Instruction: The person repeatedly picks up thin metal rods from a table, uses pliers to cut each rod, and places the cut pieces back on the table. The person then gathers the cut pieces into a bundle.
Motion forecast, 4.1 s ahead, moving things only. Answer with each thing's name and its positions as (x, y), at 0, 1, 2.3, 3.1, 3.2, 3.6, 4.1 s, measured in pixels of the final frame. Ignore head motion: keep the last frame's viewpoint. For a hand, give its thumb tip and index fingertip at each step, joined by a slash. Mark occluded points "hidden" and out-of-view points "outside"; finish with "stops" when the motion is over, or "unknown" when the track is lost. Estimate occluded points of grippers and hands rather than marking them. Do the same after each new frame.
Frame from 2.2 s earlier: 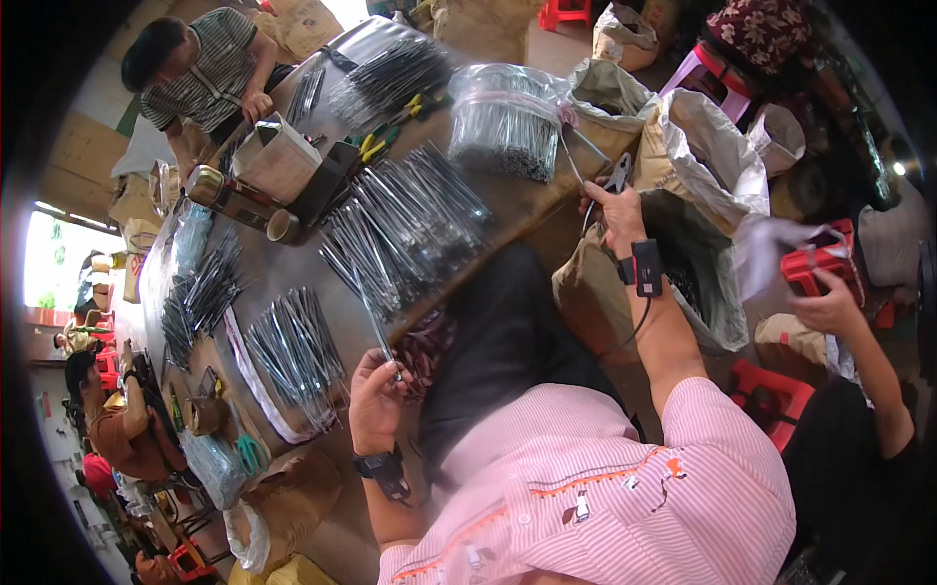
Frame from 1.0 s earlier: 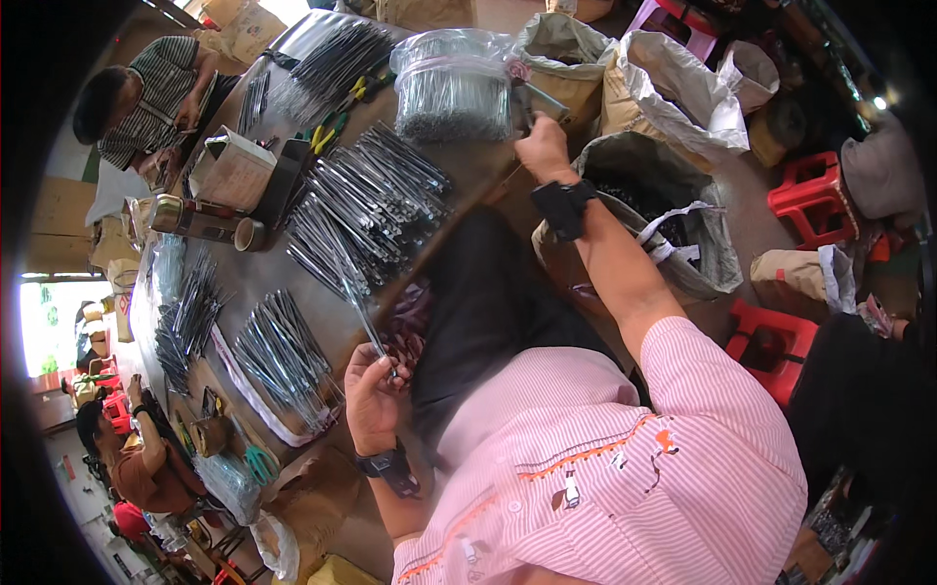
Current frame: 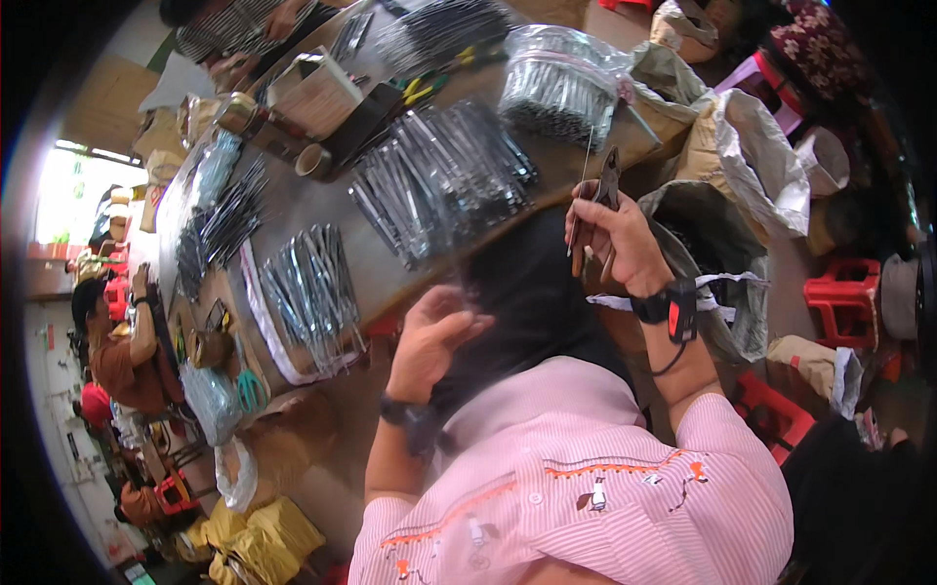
brown-handled pliers: (605, 197) (537, 250) (568, 250) (544, 276) (546, 276) (531, 266) (533, 243)
flat metal strip: (463, 278) (446, 277) (521, 276) (569, 318) (570, 313) (507, 246) (306, 291)
thin metal rod: (584, 178) (530, 243) (507, 244) (531, 239) (532, 239) (505, 238) (304, 292)
left hand: (467, 311)/(462, 293) (480, 305)/(472, 292) (489, 291)/(490, 278) (498, 292)/(507, 267) (501, 292)/(508, 267) (473, 303)/(458, 271) (311, 315)/(308, 314)
right hand: (582, 200)/(575, 195) (496, 278)/(501, 264) (570, 224)/(546, 244) (569, 301)/(556, 283) (568, 300)/(557, 285) (554, 289)/(543, 275) (545, 279)/(519, 255)

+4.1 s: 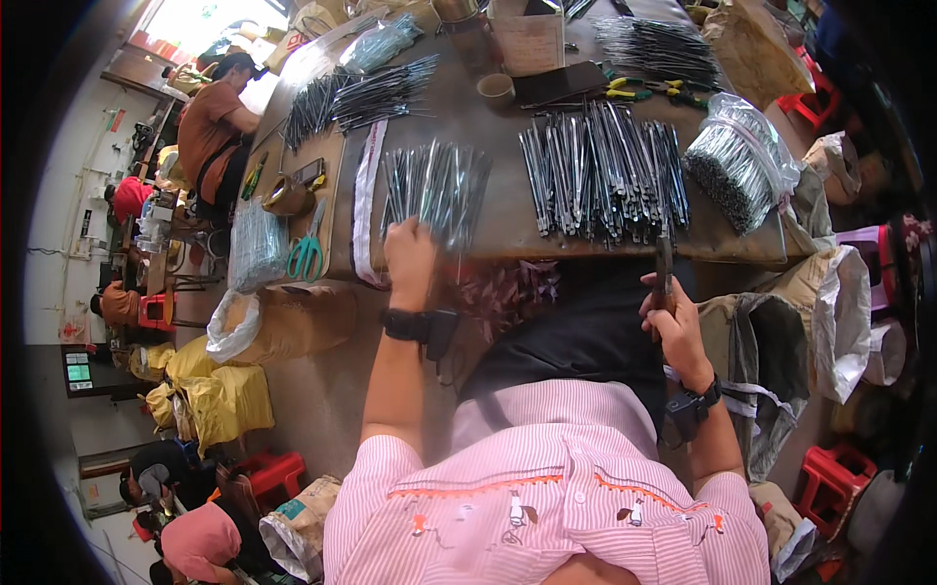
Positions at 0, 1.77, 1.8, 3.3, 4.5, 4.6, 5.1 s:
brown-handled pliers: (662, 278) (773, 253) (772, 249) (747, 272) (703, 278) (696, 279) (683, 278)
flat metal strip: hidden (532, 207) (534, 205) (599, 264) (637, 252) (644, 254) (648, 251)
thin metal rod: hidden hidden hidden (751, 242) (653, 294) (653, 298) (631, 310)
left hand: (421, 222)/(416, 219) (519, 257)/(525, 241) (521, 258)/(526, 241) (584, 303)/(583, 291) (618, 333)/(626, 310) (620, 337)/(632, 316) (630, 293)/(633, 298)
right hand: (655, 313)/(645, 281) (748, 257)/(751, 256) (749, 252)/(754, 254) (728, 268)/(726, 264) (670, 281)/(669, 271) (666, 286)/(666, 277) (651, 282)/(656, 279)

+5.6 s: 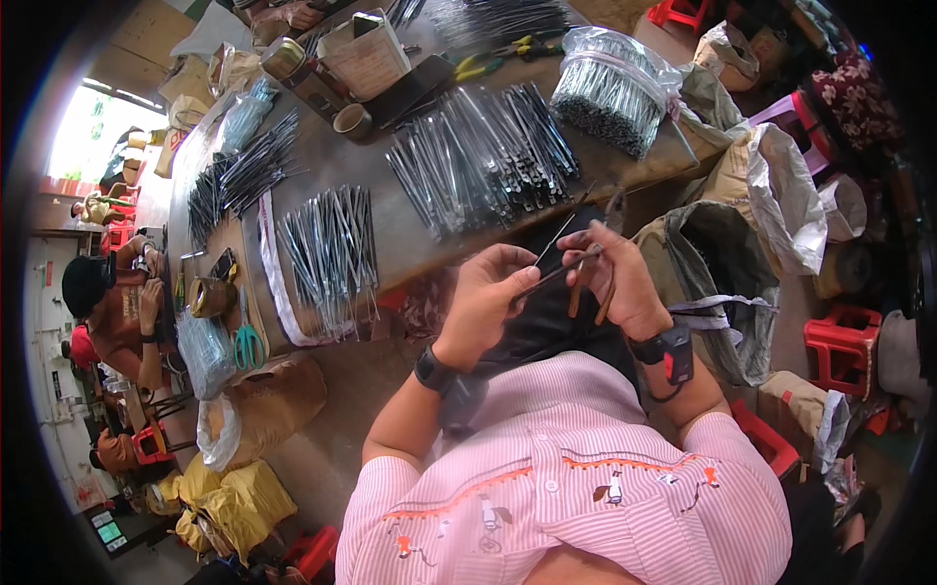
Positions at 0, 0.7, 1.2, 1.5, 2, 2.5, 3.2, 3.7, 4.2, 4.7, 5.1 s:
brown-handled pliers: (608, 237) (583, 268) (574, 261) (552, 255) (567, 244) (583, 252) (630, 240) (686, 160) (682, 139) (689, 163) (670, 154)
flat metal strip: (564, 268) (604, 314) (603, 286) (537, 227) (327, 245) hidden hidden hidden hidden hidden hidden
thin metal rod: (558, 234) (580, 224) (565, 224) (525, 225) (324, 245) hidden hidden hidden hidden hidden hidden
flat metal strip: hidden hidden hidden hidden hidden (407, 180) (395, 188) (394, 196) (399, 193) (386, 214) (408, 208)
left hand: (537, 271)/(533, 258) (537, 270)/(546, 249) (539, 269)/(542, 245) (496, 278)/(492, 255) (336, 270)/(326, 271) (422, 211)/(407, 216) (410, 223)/(394, 220) (399, 230)/(404, 227) (403, 237)/(404, 225) (391, 271)/(392, 252) (416, 273)/(417, 251)
right hand: (592, 232)/(575, 245) (595, 303)/(573, 253) (592, 286)/(585, 274) (569, 282)/(560, 265) (575, 281)/(550, 252) (587, 288)/(559, 266) (629, 262)/(611, 246) (674, 159)/(667, 151) (651, 140)/(656, 141) (668, 153)/(669, 149) (664, 131)/(658, 132)

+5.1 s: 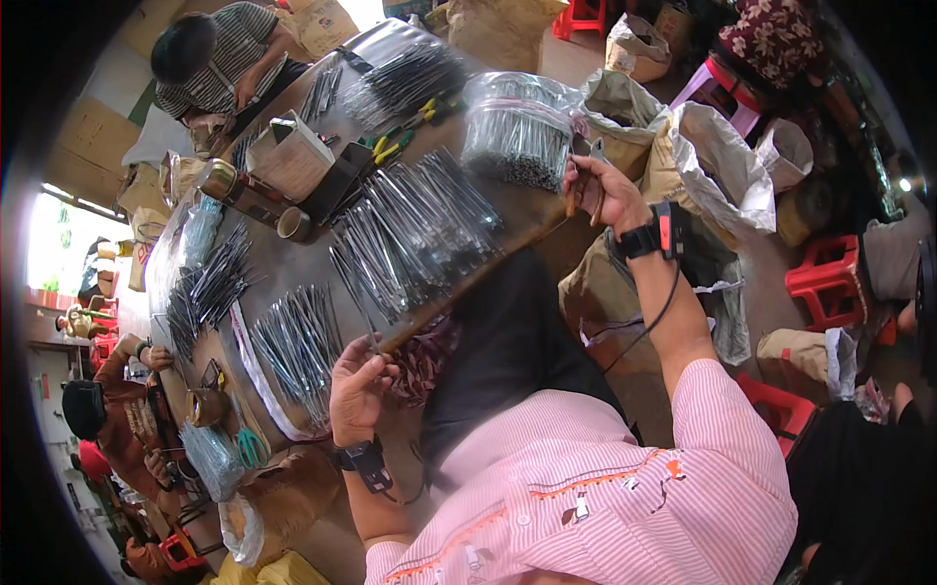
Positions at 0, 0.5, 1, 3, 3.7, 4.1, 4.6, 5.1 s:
brown-handled pliers: (586, 175) (558, 239) (539, 261) (536, 291) (523, 304) (518, 306) (503, 305) (522, 281)
flat metal strip: (356, 300) (416, 318) (441, 300) (544, 349) (545, 348) (549, 338) (479, 284) (298, 351)
thin metal rod: (571, 164) (554, 221) (529, 255) (501, 278) (504, 277) (500, 271) (473, 279) (296, 352)
left hand: (377, 357)/(373, 336) (432, 359)/(429, 346) (479, 329)/(465, 317) (474, 329)/(477, 309) (471, 326)/(477, 303) (473, 327)/(478, 304) (446, 347)/(435, 322) (311, 372)/(302, 370)
right hand: (574, 156)/(568, 159) (535, 256)/(537, 245) (498, 291)/(503, 282) (548, 326)/(516, 308) (550, 337)/(511, 289) (540, 326)/(528, 314) (522, 325)/(508, 310) (530, 314)/(503, 290)

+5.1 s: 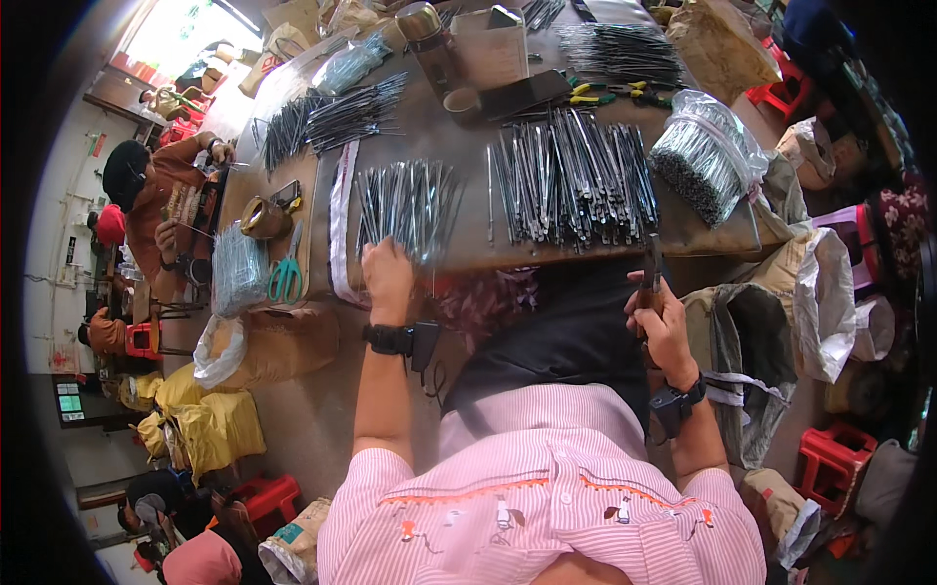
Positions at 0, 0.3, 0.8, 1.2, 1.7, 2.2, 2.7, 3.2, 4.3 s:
brown-handled pliers: (651, 281) (661, 289) (722, 263) (749, 217) (738, 248) (732, 248) (699, 264) (654, 280) (672, 269)
flat metal strip: (490, 193) (490, 193) (483, 192) (491, 196) (474, 205) (508, 207) (590, 245) (595, 247) (600, 310)
thin metal rod: hidden hidden hidden hidden (731, 226) (723, 232) (680, 260) (663, 267) (628, 289)
left hand: (401, 242)/(391, 237) (466, 231)/(445, 214) (464, 224)/(466, 217) (466, 235)/(469, 225) (451, 253)/(457, 238) (489, 275)/(491, 261) (582, 287)/(584, 274) (598, 295)/(596, 280) (610, 292)/(607, 297)
right hand: (641, 313)/(631, 277) (647, 312)/(638, 288) (726, 264)/(716, 252) (722, 210)/(727, 213) (733, 232)/(729, 230) (717, 239)/(714, 239) (666, 265)/(670, 257) (617, 281)/(625, 268) (636, 274)/(639, 268)

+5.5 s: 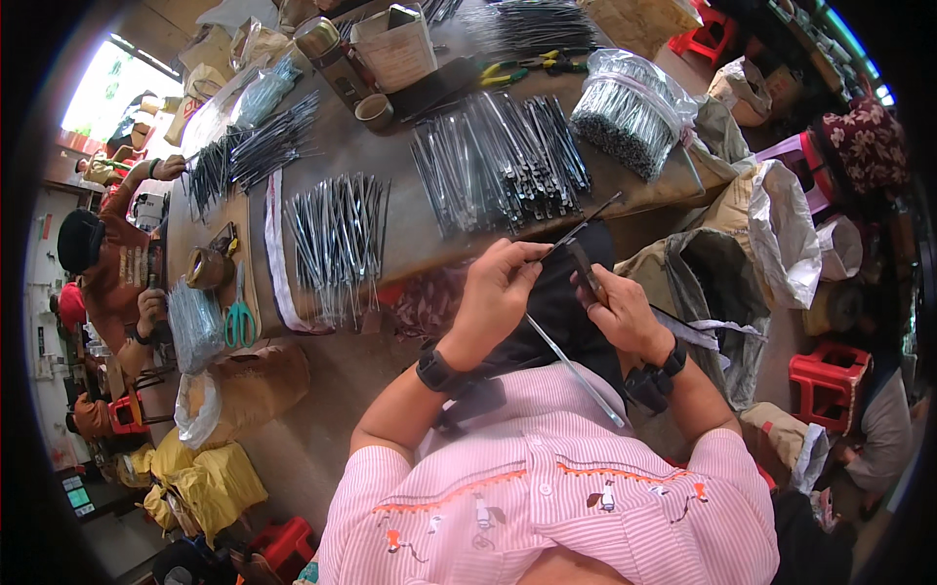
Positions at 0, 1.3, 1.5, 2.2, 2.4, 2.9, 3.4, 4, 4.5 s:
brown-handled pliers: (586, 271) (572, 265) (560, 258) (606, 247) (650, 235) (678, 152) (683, 163) (687, 177) (675, 174)
flat metal strip: (574, 370) (569, 230) (488, 234) hidden hidden hidden hidden hidden hidden
thin metal rod: (580, 227) (559, 226) (486, 230) hidden hidden hidden hidden hidden hidden
flat metal strip: hidden hidden hidden hidden hidden (414, 193) (410, 200) (413, 206) (417, 213)
left hand: (534, 266)/(549, 247) (513, 279)/(522, 256) (465, 264)/(465, 244) (421, 228)/(403, 221) (427, 226)/(415, 219) (414, 232)/(416, 228) (403, 247)/(403, 238) (404, 265)/(404, 250) (410, 274)/(413, 252)
right hand: (595, 306)/(581, 279) (582, 290)/(576, 275) (574, 289)/(561, 270) (605, 275)/(593, 260) (656, 233)/(637, 223) (658, 164)/(656, 174) (659, 169)/(659, 176) (666, 174)/(664, 180) (679, 158)/(674, 159)

